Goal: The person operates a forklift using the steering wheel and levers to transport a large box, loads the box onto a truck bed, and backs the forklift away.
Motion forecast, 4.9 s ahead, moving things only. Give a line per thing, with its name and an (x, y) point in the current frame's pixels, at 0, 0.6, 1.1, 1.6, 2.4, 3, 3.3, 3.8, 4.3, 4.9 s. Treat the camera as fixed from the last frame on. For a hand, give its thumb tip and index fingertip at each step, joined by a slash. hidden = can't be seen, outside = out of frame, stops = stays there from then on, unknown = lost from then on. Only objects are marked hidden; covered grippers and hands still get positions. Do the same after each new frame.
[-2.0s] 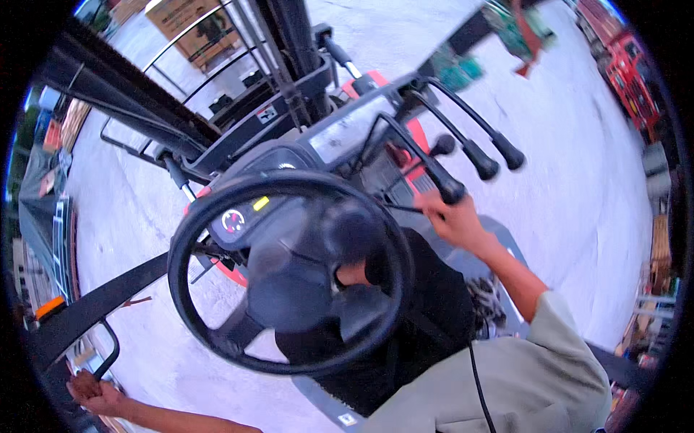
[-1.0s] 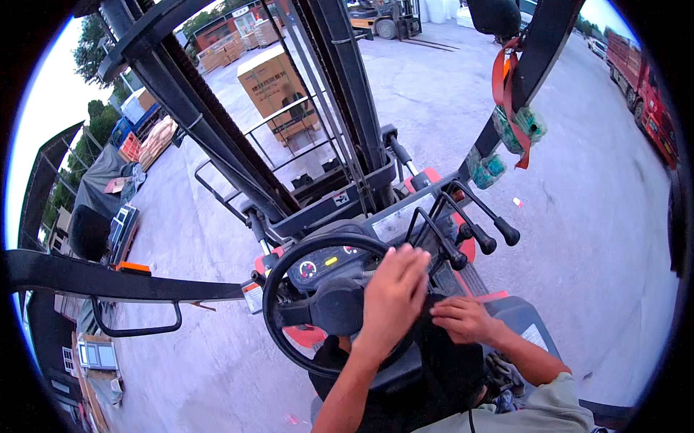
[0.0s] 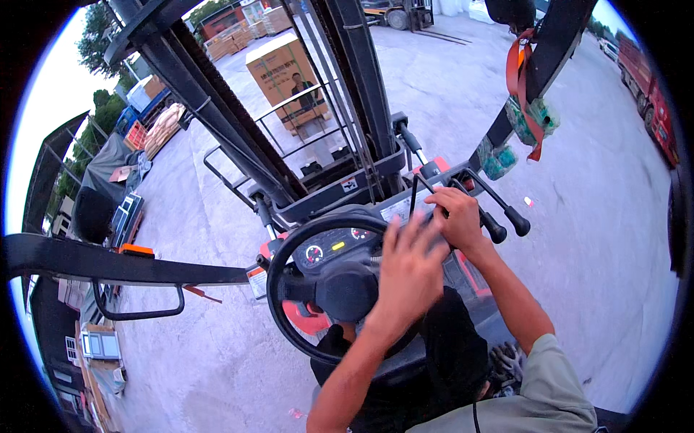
black-handled lift lever: (459, 221) (454, 220) (457, 232) (445, 249) (444, 245) (447, 239) (456, 247) stops
gear lever with round knob: hidden hidden hidden hidden hidden hidden (449, 239) (469, 289) (459, 276) (477, 308)
left hand: (431, 260)/(443, 245) (323, 218)/(335, 212) (268, 281)/(280, 271) (270, 285)/(282, 277) (278, 286)/(289, 276) (283, 285)/(294, 275) (283, 285)/(296, 275) (284, 291)/(296, 284) (273, 291)/(287, 282) (285, 306)/(297, 303)
right hand: (437, 206)/(430, 200) (432, 202)/(423, 197) (437, 226)/(430, 221) (453, 279)/(444, 276) (454, 276)/(445, 274) (450, 260)/(442, 249) (438, 241)/(437, 226) (452, 289)/(453, 289) (449, 266)/(441, 261) (472, 258)/(462, 249)

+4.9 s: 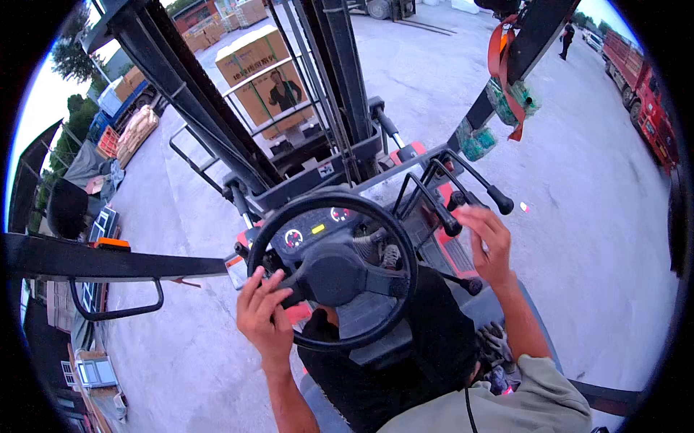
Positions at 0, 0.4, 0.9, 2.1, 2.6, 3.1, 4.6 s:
black steering wheel: (333, 272) (335, 271) (335, 271) (332, 271) (323, 274) (318, 275) (305, 277)
black-handled lift lever: (448, 222) (439, 224) (447, 221) (447, 221) (439, 209) (435, 202) (432, 208)
left hand: (273, 299)/(286, 294) (295, 317)/(307, 314) (351, 336)/(360, 332) (381, 199)/(393, 193) (406, 223)/(412, 216) (416, 253)/(424, 246) (405, 262)/(416, 255)
right hand: (466, 234)/(456, 225) (446, 253)/(437, 249) (471, 228)/(462, 220) (465, 208)/(456, 200) (427, 204)/(418, 199) (417, 189)/(409, 186) (416, 203)/(408, 202)

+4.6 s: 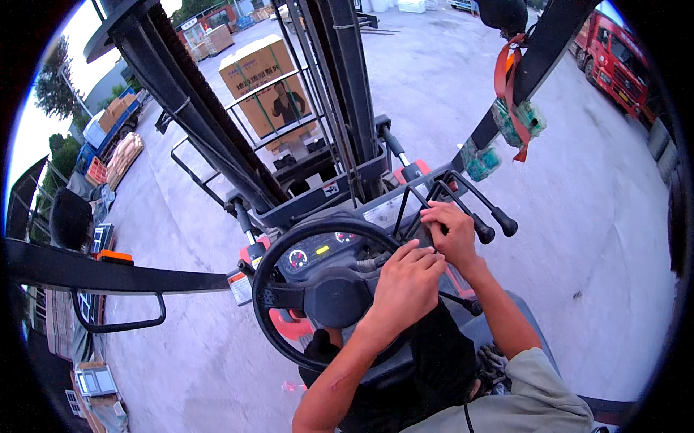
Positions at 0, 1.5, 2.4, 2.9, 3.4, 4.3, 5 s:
black steering wheel: (336, 296) (330, 294) (320, 293) (345, 291) (342, 284) (343, 288) (350, 284)
large printed cardboard box: (267, 92) (259, 97) (329, 78) (322, 80) (270, 83) (247, 114) (278, 80)
left hand: (431, 275)/(441, 269) (382, 361)/(388, 357) (235, 274)/(238, 262) (268, 273)/(279, 260) (267, 271)/(277, 258) (284, 273)/(295, 258) (279, 257)/(289, 245)
right hand: (433, 220)/(426, 219) (434, 221)/(427, 222) (408, 221)/(405, 220) (436, 220)/(429, 217) (438, 215)/(431, 216) (446, 214)/(438, 214) (440, 213)/(434, 215)

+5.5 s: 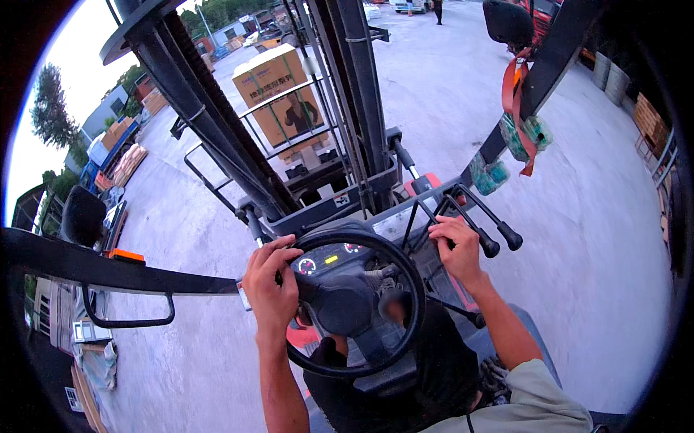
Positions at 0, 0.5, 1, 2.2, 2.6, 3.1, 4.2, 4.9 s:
black steering wheel: (346, 303) (347, 302) (350, 301) (345, 303) (351, 299) (350, 303) (352, 271) (358, 273)
large printed cardboard box: (280, 103) (291, 98) (288, 100) (295, 108) (272, 110) (296, 96) (333, 77) (298, 92)
black-handled lift lever: (452, 244) (448, 243) (454, 243) (453, 242) (457, 237) (453, 240) (462, 226) (460, 232)
left hand: (280, 265)/(295, 251) (294, 259)/(307, 244) (301, 249)/(316, 236) (428, 351)/(438, 342) (356, 365)/(365, 362) (287, 322)/(299, 312) (280, 251)/(294, 241) (286, 266)/(300, 254)
right hand: (441, 236)/(436, 235) (439, 236)/(432, 236) (442, 235)/(437, 235) (443, 231)/(437, 232) (448, 229)/(441, 229) (444, 230)/(438, 231) (453, 216)/(446, 215) (451, 225)/(446, 227)

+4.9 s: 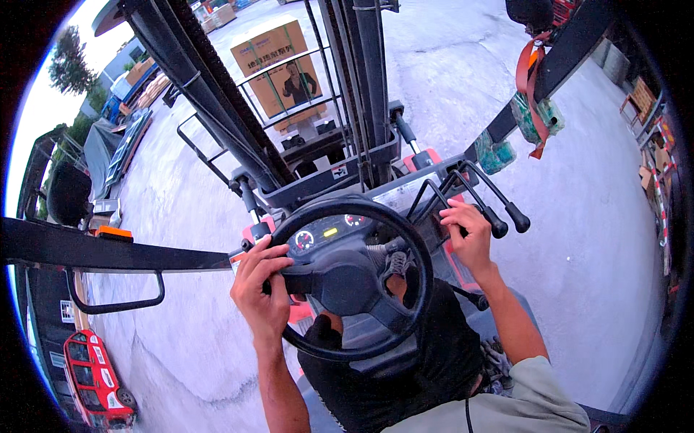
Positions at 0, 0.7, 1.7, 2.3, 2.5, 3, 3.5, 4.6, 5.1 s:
black steering wheel: (349, 279) (326, 306) (333, 315) stops
large printed cardboard box: (279, 76) (263, 93) (248, 113) (251, 106) (249, 107) (251, 106) (252, 109) (251, 105) (251, 101)
black-handled lift lever: (462, 229) (448, 257) (452, 263) (451, 261) (451, 263) (451, 261) (449, 251) stops
left hand: (273, 273)/(286, 261) (251, 298)/(263, 291) (266, 319)/(277, 312) (271, 319)/(282, 313) (271, 318)/(281, 312) (272, 316)/(282, 309) (278, 322)/(288, 316) (268, 316)/(281, 307) (267, 317)/(282, 310)
right hand: (453, 221)/(447, 223) (441, 250)/(434, 251) (444, 257)/(437, 259) (446, 259)/(439, 260) (445, 257)/(437, 258) (443, 254)/(437, 256) (438, 243)/(432, 244) stops

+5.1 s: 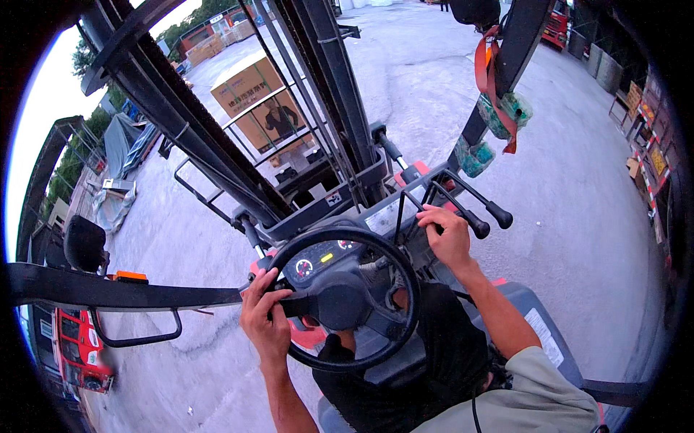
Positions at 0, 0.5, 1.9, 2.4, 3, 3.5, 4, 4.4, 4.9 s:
left hand: (270, 303)/(285, 293) (270, 303)/(284, 296) (267, 306)/(282, 298) (271, 300)/(284, 291) (335, 224)/(344, 214) (383, 226)/(395, 217) (416, 251)/(425, 242) (438, 282)/(449, 275) (438, 319)/(448, 311)
right hand: (429, 222)/(424, 224) (429, 223)/(423, 224) (435, 234)/(430, 236) (439, 233)/(434, 235) (434, 220)/(429, 222) stops

